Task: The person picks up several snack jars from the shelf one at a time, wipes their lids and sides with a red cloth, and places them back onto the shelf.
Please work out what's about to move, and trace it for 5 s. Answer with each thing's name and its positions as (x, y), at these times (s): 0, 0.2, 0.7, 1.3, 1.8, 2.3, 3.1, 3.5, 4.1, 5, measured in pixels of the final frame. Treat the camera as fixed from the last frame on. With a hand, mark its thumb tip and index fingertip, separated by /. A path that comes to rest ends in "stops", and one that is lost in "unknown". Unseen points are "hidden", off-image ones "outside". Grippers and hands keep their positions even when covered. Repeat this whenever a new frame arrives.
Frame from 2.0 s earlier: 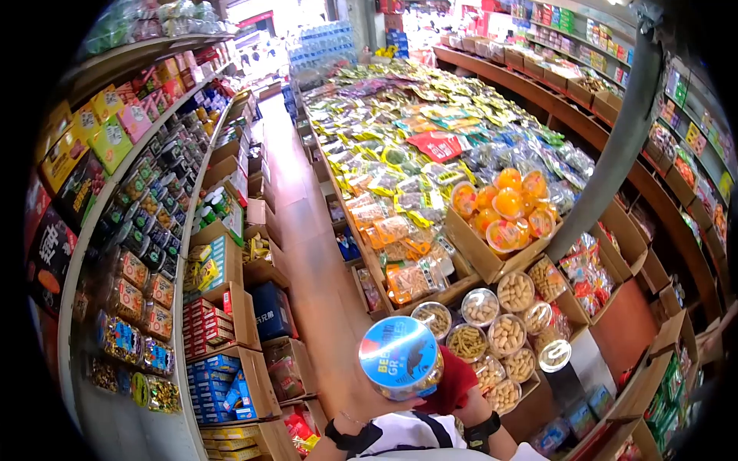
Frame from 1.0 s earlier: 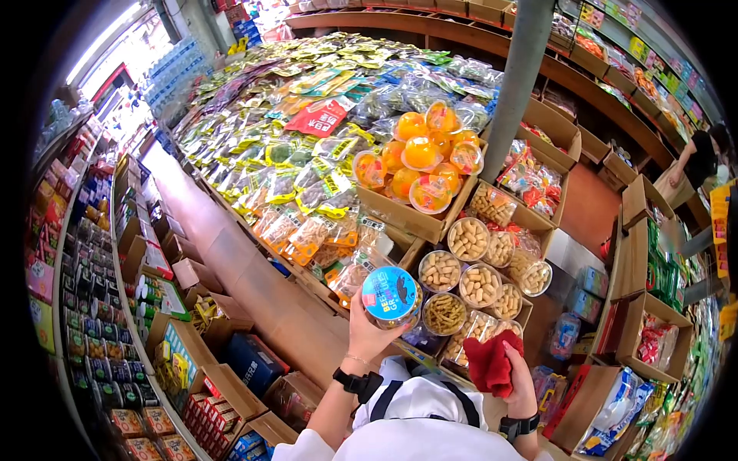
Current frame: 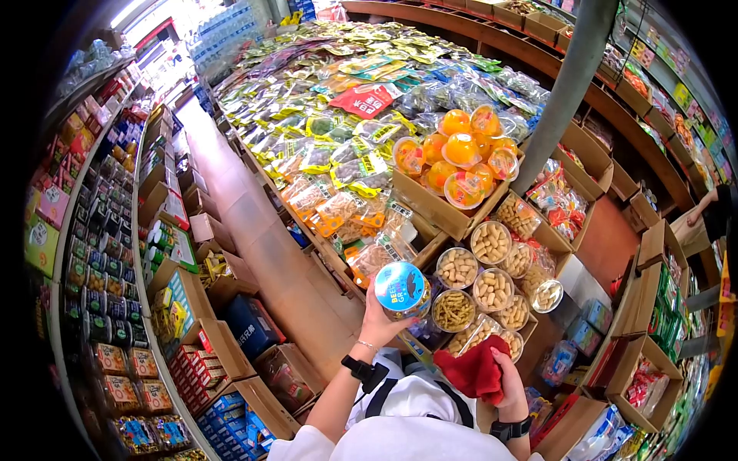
blue-lidded snack jar: (404, 292) (399, 281) (416, 222) (409, 229) stops
red cloth: (474, 370) (476, 372) (485, 376) (475, 358) (412, 369) (355, 412) (311, 428) (255, 421) (275, 421) (276, 439)
green-lidded snack jar: outside outside outside outside outside outside outside outside (279, 437) (279, 442)
left hand: (415, 320)/(377, 275) (411, 307)/(378, 271) (424, 248)/(397, 206) (388, 273)/(373, 258) (286, 399)/(281, 389) outside outside outside (308, 447)/(248, 432) (310, 449)/(249, 435)
right hand: (495, 349)/(483, 348) (497, 352)/(485, 350) (510, 359)/(500, 356) (498, 342)/(486, 340) (425, 338)/(410, 343) (347, 386)/(338, 394) (300, 410)/(301, 414) (250, 412)/(239, 399) (272, 432)/(264, 414) (276, 446)/(258, 428)

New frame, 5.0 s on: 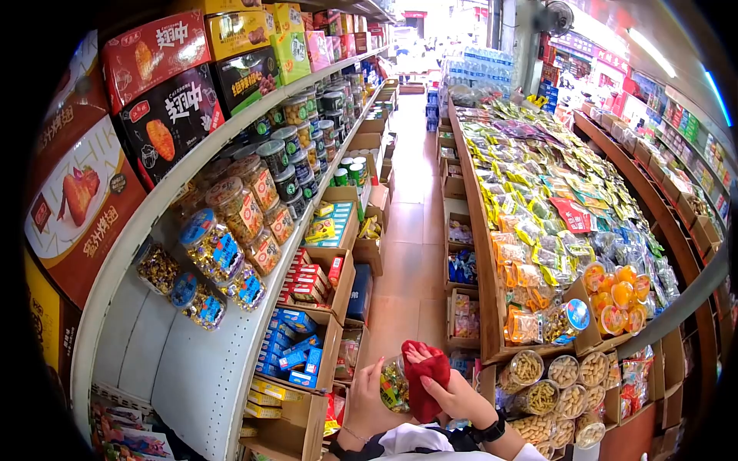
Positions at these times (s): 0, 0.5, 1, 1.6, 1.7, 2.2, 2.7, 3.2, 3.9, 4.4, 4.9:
red cloth: (426, 378) (432, 373) (430, 373) (427, 374) (427, 375) (438, 368) (433, 379) (439, 377) (437, 378) (442, 377) (440, 388)
green-lidded snack jar: (398, 385) (400, 379) (403, 382) (395, 375) (396, 375) (409, 383) (398, 375) (400, 378) (407, 377) (399, 371) (406, 364)
left hand: (415, 409)/(382, 359) (415, 401)/(385, 353) (419, 406)/(391, 359) (408, 402)/(379, 352) (413, 401)/(380, 353) (423, 409)/(394, 359) (411, 401)/(381, 354) (409, 407)/(378, 354) (412, 402)/(390, 356) (411, 401)/(369, 350) (424, 395)/(368, 346)
right hand: (422, 383)/(412, 359) (423, 392)/(415, 360) (422, 377)/(413, 351) (421, 389)/(409, 364) (421, 390)/(407, 365) (429, 364)/(425, 349) (424, 391)/(418, 363) (431, 371)/(426, 356) (430, 368)/(426, 365) (447, 363)/(428, 359) (437, 369)/(419, 366)

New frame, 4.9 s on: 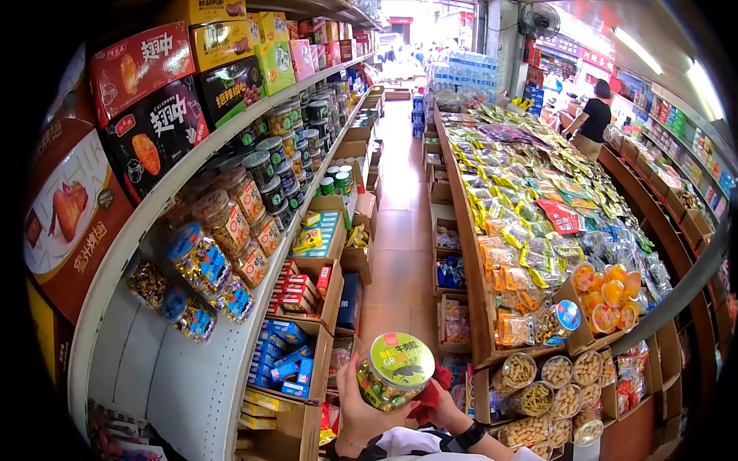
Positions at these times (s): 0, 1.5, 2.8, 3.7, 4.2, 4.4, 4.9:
red cloth: (431, 394) hidden (450, 370) (459, 372) (462, 369) (461, 369) (451, 384)
green-lidded snack jar: (394, 372) (428, 385) (407, 376) (415, 381) (412, 388) (410, 388) (404, 385)
left hand: (414, 402)/(356, 356) (430, 425)/(400, 354) (420, 407)/(376, 355) (423, 419)/(384, 355) (421, 422)/(383, 363) (418, 421)/(378, 364) (403, 412)/(382, 361)
right hand: (427, 376)/(409, 374) (439, 369)/(422, 368) (446, 357)/(430, 352) (442, 368)/(425, 367) (449, 361)/(437, 358) (440, 372)/(437, 356) (440, 375)/(423, 368)

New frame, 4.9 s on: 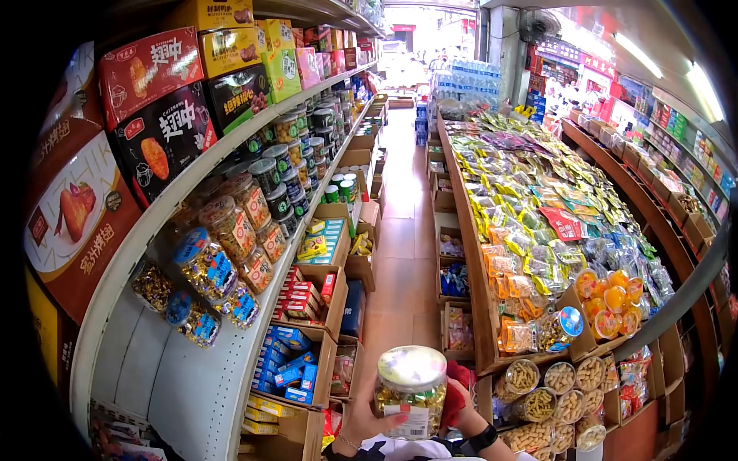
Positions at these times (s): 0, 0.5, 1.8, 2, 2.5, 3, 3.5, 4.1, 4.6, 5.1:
red cloth: (455, 390) (457, 381) (472, 373) (471, 371) (467, 377) (463, 383) (459, 380) (467, 379) (472, 375) (466, 377)
green-lidded snack jar: (409, 391) (409, 367) (426, 383) (424, 385) (432, 391) (418, 370) (410, 371) (425, 387) stops
left hand: (408, 417)/(387, 366) (425, 408)/(377, 351) (426, 419)/(399, 360) (424, 420)/(397, 362) (427, 431)/(403, 361) (401, 390)/(377, 356) (429, 408)/(375, 359) (430, 426)/(392, 366) (429, 423)/(394, 365) (422, 431)/(394, 368)
right hand: (444, 380)/(428, 374) (453, 369)/(443, 363) (463, 361)/(447, 359) (460, 364)/(445, 359) (445, 382)/(429, 376) (457, 366)/(439, 364) (454, 365)/(444, 361) (449, 376)/(436, 374) (464, 363)/(450, 361) (445, 378)/(433, 377)

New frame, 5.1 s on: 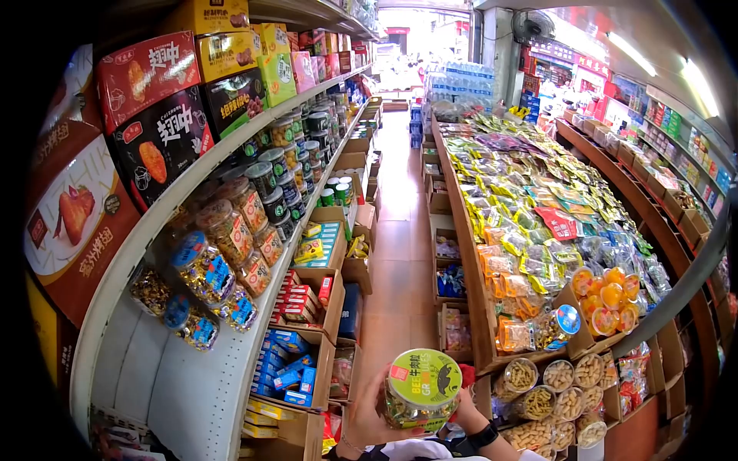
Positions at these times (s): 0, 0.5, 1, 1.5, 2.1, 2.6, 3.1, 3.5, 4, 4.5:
red cloth: (465, 376) (464, 382) (458, 379) (462, 378) (463, 376) (458, 374) (454, 392) (462, 374) (465, 379) (450, 386)
green-lidded snack jar: (422, 391) (414, 373) (410, 382) (415, 387) (419, 389) (409, 388) (411, 390) (410, 380) (408, 376) (396, 380)
left hand: (423, 430)/(393, 367) (406, 402)/(376, 361) (424, 416)/(382, 366) (425, 423)/(384, 367) (422, 423)/(392, 369) (417, 424)/(381, 366) (403, 425)/(387, 382) (388, 404)/(383, 368) (383, 392)/(373, 368) (411, 413)/(373, 368)
right hand: (443, 377)/(431, 377) (460, 371)/(446, 366) (453, 366)/(441, 364) (439, 380)/(430, 376) (454, 364)/(444, 363) (437, 375)/(430, 370) (438, 382)/(426, 375) (451, 371)/(437, 366) (451, 374)/(444, 368) (437, 378)/(433, 372)

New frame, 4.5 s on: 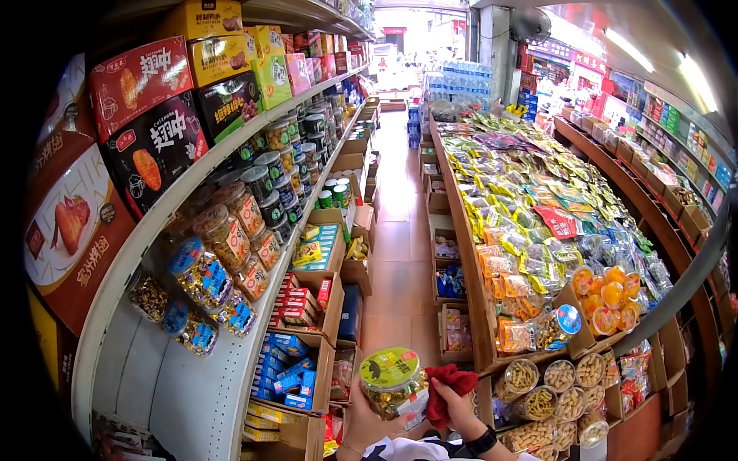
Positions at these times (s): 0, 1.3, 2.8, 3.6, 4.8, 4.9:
red cloth: (449, 390) (466, 381) (453, 390) (453, 395) (458, 387) (458, 388)
green-lidded snack jar: (394, 384) (417, 395) (394, 384) (395, 384) (407, 390) (410, 390)
left hand: (410, 417)/(371, 373) (424, 432)/(391, 376) (416, 420)/(366, 374) (415, 421)/(368, 373) (429, 427)/(385, 378) (434, 427)/(391, 374)
right hand: (436, 382)/(431, 376) (455, 373)/(442, 371) (455, 373)/(436, 370) (457, 381)/(439, 374) (433, 408)/(445, 372) (429, 422)/(449, 372)

